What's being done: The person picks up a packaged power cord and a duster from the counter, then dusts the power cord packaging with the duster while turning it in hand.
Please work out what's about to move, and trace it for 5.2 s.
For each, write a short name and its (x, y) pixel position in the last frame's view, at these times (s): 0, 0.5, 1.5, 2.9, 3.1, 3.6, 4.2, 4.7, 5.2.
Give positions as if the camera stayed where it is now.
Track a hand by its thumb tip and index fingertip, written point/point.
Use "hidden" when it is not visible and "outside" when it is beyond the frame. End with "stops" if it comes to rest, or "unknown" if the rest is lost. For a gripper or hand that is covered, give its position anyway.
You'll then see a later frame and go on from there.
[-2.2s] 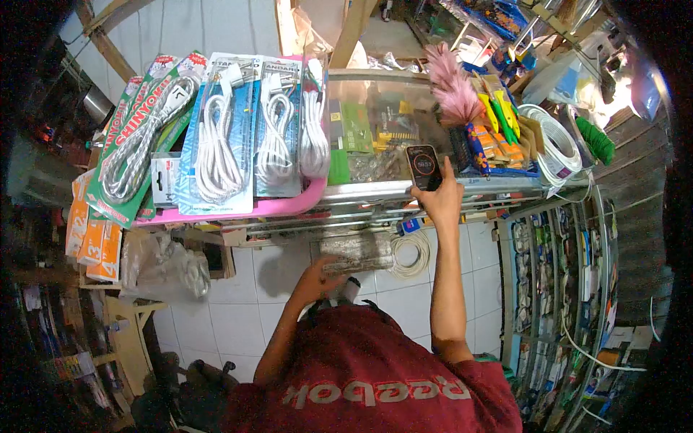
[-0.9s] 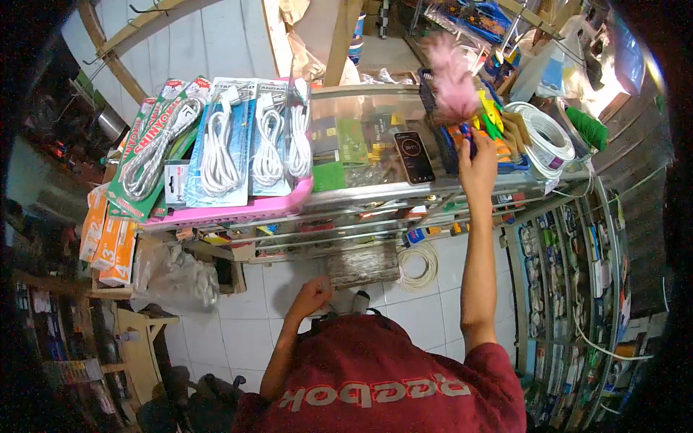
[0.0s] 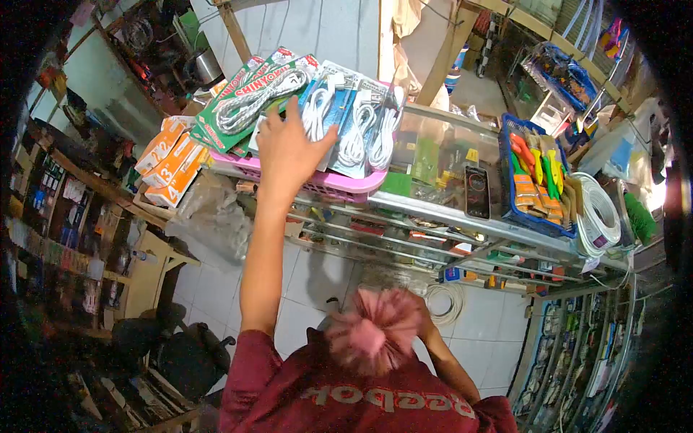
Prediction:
pink feather duster: (376, 328) (380, 315) (412, 289) (435, 267) (434, 275) (426, 271) (426, 276) (414, 269) (423, 266)
white power cord in blue Standard pack: (316, 114) (300, 95) (389, 244) (381, 278) (377, 284) (373, 288) (364, 281) stops
left hand: (324, 132)/(299, 105) (293, 139)/(260, 103) (389, 280)/(379, 249) (374, 301)/(383, 261) (371, 303)/(381, 261) (368, 303)/(380, 270) (357, 298)/(373, 264) stops
right hand: (394, 315)/(392, 300) (368, 314)/(372, 299) (406, 303)/(408, 293) (455, 311)/(457, 306) (454, 314)/(458, 311) (454, 310)/(459, 306) (457, 304)/(462, 298) (446, 306)/(447, 302) (444, 303)/(446, 298)

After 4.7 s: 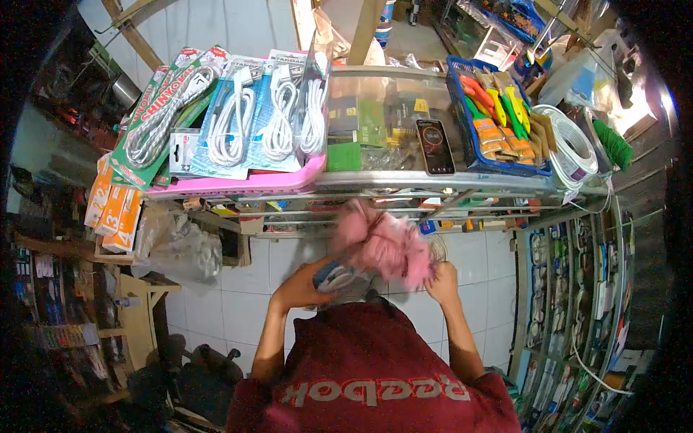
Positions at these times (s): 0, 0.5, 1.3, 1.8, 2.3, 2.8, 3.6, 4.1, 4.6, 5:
pink feather duster: (386, 244) (394, 238) (397, 234) (401, 234) (393, 244) (391, 240) (403, 230) (412, 227) (402, 245) (420, 243)
white power cord in blue Standard pack: (337, 275) (340, 270) (344, 263) (351, 254) (342, 270) (340, 271) (348, 251) (351, 247) (351, 246) (345, 239)
left hand: (335, 299)/(340, 255) (336, 299)/(338, 256) (338, 293)/(335, 249) (346, 291)/(337, 244) (338, 298)/(338, 254) (336, 297)/(336, 254) (346, 289)/(339, 242) (349, 281)/(336, 235) (345, 274)/(338, 241) (347, 275)/(338, 242)
right hand: (429, 274)/(430, 269) (427, 271)/(427, 265) (420, 272)/(421, 267) (422, 273)/(424, 269) (428, 269)/(427, 265) (424, 269)/(425, 264) (419, 277)/(419, 273) (419, 280)/(418, 274) (409, 289)/(407, 283) (400, 293)/(398, 288)

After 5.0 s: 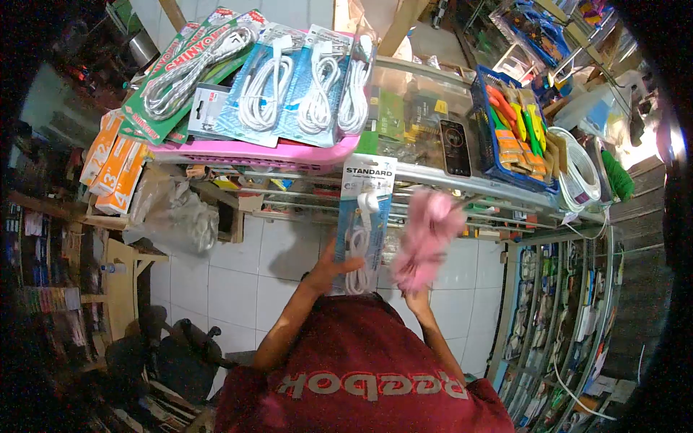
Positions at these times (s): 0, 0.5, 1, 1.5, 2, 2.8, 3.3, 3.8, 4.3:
pink feather duster: (426, 240) (416, 235) (408, 240) (410, 241) (416, 238) (414, 244) (365, 282) (334, 303) (365, 305)
white power cord in blue Standard pack: (363, 225) (370, 220) (377, 223) (383, 224) (388, 221) (393, 198) (392, 209) (356, 241) (349, 237)
left hand: (362, 262)/(354, 227) (375, 263)/(364, 223) (381, 266)/(371, 224) (387, 265)/(375, 225) (387, 261)/(374, 221) (398, 249)/(386, 209) (359, 243)/(380, 237) (339, 241)/(364, 235) (328, 239)/(358, 237)
right hand: (400, 288)/(398, 282) (396, 286)/(390, 283) (389, 288)/(385, 288) (387, 284)/(383, 283) (393, 285)/(387, 283) (398, 278)/(389, 275) (371, 302)/(375, 293) (376, 311)/(380, 307) (387, 311)/(390, 308)

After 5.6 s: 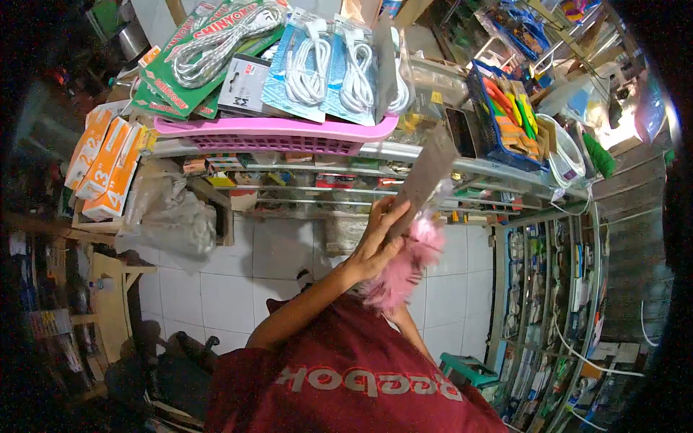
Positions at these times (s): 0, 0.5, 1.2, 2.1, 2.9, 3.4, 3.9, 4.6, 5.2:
pink feather duster: (405, 263) (417, 233) (393, 219) (408, 215) (382, 259) (384, 256) (375, 271) (371, 265) (368, 272)
white power cord in blue Standard pack: (421, 186) (406, 187) (317, 267) (338, 259) (360, 240) (382, 232) (383, 232) (373, 227) (376, 223)
left hand: (403, 244)/(406, 204) (392, 242)/(393, 206) (302, 250)/(339, 250) (322, 244)/(348, 241) (351, 248)/(362, 231) (365, 239)/(381, 221) (371, 235)/(379, 214) (351, 242)/(367, 224) (360, 240)/(364, 212)
right hand: (380, 297)/(381, 284) (391, 279)/(385, 277) (408, 261)/(407, 254) (405, 267)/(405, 262) (405, 273)/(403, 265) (411, 267)/(408, 263) (402, 273)/(400, 260) (405, 265)/(405, 260) (402, 263)/(404, 263)

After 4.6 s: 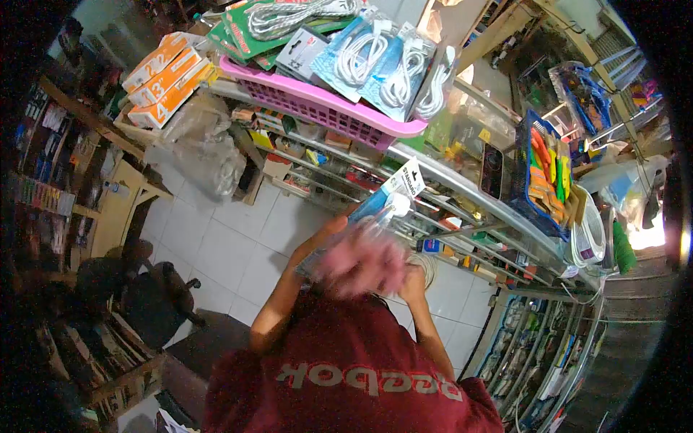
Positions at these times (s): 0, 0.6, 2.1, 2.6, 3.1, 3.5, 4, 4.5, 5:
pink feather duster: (363, 263) (356, 267) (362, 253) (374, 225) (356, 233) (352, 253) (321, 274) (311, 264) (306, 283)
white power cord in blue Standard pack: (370, 214) (374, 212) (316, 191) (320, 190) (310, 158) (311, 180) (250, 192) (244, 193) (233, 211)
left hand: (343, 217)/(368, 212) (352, 218)/(369, 200) (351, 263)/(315, 211) (348, 251)/(316, 201) (339, 222)/(309, 189) (336, 222)/(304, 197) (248, 254)/(269, 199) (219, 210)/(262, 187) (205, 229)/(251, 204)
right hand: (394, 276)/(396, 271) (391, 272)/(394, 273) (374, 284)/(366, 272) (375, 282)/(369, 267) (361, 285)/(354, 269) (367, 294)/(359, 278) (370, 291)/(367, 275) (360, 243)/(361, 236) (353, 261)/(354, 257)

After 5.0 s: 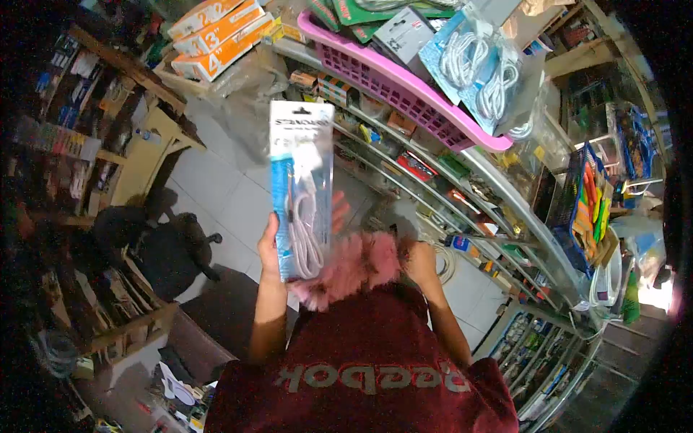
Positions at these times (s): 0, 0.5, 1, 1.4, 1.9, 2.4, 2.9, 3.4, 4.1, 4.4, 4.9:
pink feather duster: (349, 267) (370, 268) (377, 250) (413, 184) (377, 189) (388, 196) (392, 202) (411, 183) (404, 195) (403, 207) (373, 242)
white power cord in blue Standard pack: (302, 193) (362, 192) (353, 190) (338, 190) (337, 173) (344, 167) (349, 172) (367, 222) (366, 238) (359, 244) (370, 191)
left hand: (268, 209)/(321, 186) (324, 200)/(365, 193) (320, 197)/(334, 186) (311, 207)/(332, 198) (323, 190)/(343, 178) (331, 179)/(350, 166) (339, 182)/(355, 174) (355, 206)/(357, 194) (365, 215)/(366, 202) (362, 217)/(367, 203) (343, 204)/(354, 201)
right hand: (400, 253)/(401, 249) (420, 251)/(421, 247) (428, 228)/(429, 221) (427, 234)/(427, 230) (398, 254)/(397, 244) (415, 250)/(413, 240) (424, 252)/(421, 237) (454, 229)/(453, 224) (452, 232)/(450, 225) (453, 241)/(453, 234) (438, 246)/(437, 241)

